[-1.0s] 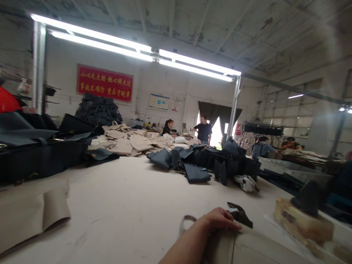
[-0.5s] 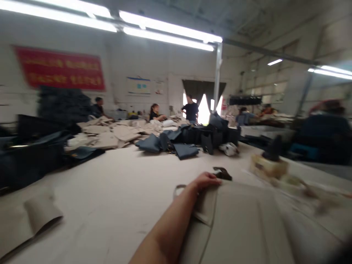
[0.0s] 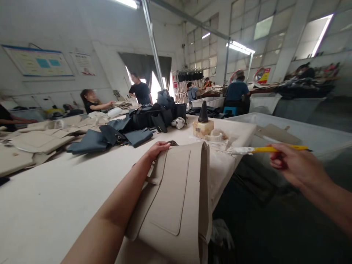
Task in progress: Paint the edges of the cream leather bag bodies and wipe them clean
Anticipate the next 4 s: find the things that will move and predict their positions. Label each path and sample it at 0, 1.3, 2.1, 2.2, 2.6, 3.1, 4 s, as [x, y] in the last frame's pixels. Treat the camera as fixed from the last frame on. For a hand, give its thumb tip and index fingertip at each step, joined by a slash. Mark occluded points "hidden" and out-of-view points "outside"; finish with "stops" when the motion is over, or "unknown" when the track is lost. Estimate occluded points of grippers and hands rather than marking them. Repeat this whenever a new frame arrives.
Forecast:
cream leather bag body: [173, 198] [180, 199] [178, 198] [179, 199] stops
yellow-handled paint brush: [267, 150] [229, 157] [232, 164] [235, 169] [231, 159] [230, 160] [235, 173]
left hand: [172, 148]/[169, 150] [180, 152]/[176, 155] stops
right hand: [271, 144]/[268, 148] [227, 153]/[229, 160] [231, 157]/[234, 169] [233, 162]/[235, 174] [228, 153]/[233, 167] [227, 154]/[231, 165] [233, 164]/[238, 180]

